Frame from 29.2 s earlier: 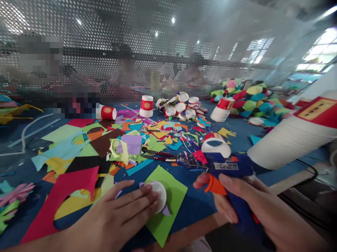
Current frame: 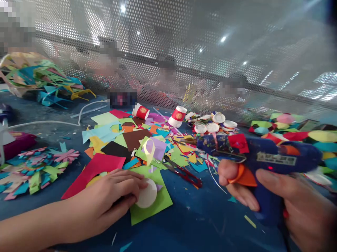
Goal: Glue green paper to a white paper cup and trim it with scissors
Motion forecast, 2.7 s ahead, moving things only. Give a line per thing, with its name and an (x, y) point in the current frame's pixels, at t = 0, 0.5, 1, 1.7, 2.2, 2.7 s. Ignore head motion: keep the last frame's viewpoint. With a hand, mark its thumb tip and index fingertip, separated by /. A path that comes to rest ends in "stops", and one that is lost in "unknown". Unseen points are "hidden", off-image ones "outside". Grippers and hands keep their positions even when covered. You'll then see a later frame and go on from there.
blue hot glue gun: (266, 162) (275, 214) (279, 238) (254, 220) (262, 246) (262, 246)
left hand: (132, 194)/(141, 201) (127, 200)/(142, 194) (128, 207)/(138, 205) (126, 204)/(141, 196) (126, 204)/(138, 200) (126, 206)/(145, 201)

